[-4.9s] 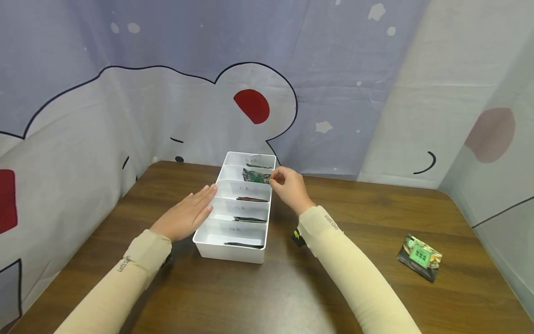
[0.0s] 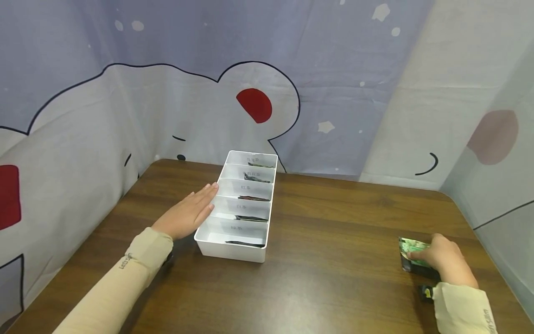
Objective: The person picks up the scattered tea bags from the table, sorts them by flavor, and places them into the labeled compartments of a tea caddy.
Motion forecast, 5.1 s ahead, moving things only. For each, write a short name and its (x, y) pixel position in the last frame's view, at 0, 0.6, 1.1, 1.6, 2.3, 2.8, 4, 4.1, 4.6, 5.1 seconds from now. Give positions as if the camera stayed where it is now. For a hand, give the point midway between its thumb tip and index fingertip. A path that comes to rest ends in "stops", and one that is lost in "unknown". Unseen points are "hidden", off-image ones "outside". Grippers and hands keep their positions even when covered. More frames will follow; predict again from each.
black tea bag with bright green label: (416, 254) (405, 250) (397, 244) (383, 230) (352, 210) (334, 195) (292, 152) (288, 151) (267, 149) (263, 159)
right hand: (416, 246) (408, 237) (401, 225) (387, 215) (361, 199) (344, 187) (303, 149) (299, 148) (281, 148) (275, 156)

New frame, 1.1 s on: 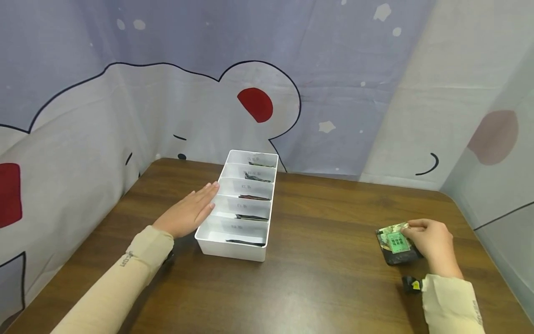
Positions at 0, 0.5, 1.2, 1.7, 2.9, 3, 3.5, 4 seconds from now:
black tea bag with bright green label: (397, 244) (383, 230) (353, 210) (334, 195) (292, 152) (288, 151) (268, 149) (264, 159)
right hand: (401, 225) (388, 215) (361, 199) (344, 187) (304, 149) (300, 147) (281, 148) (276, 155)

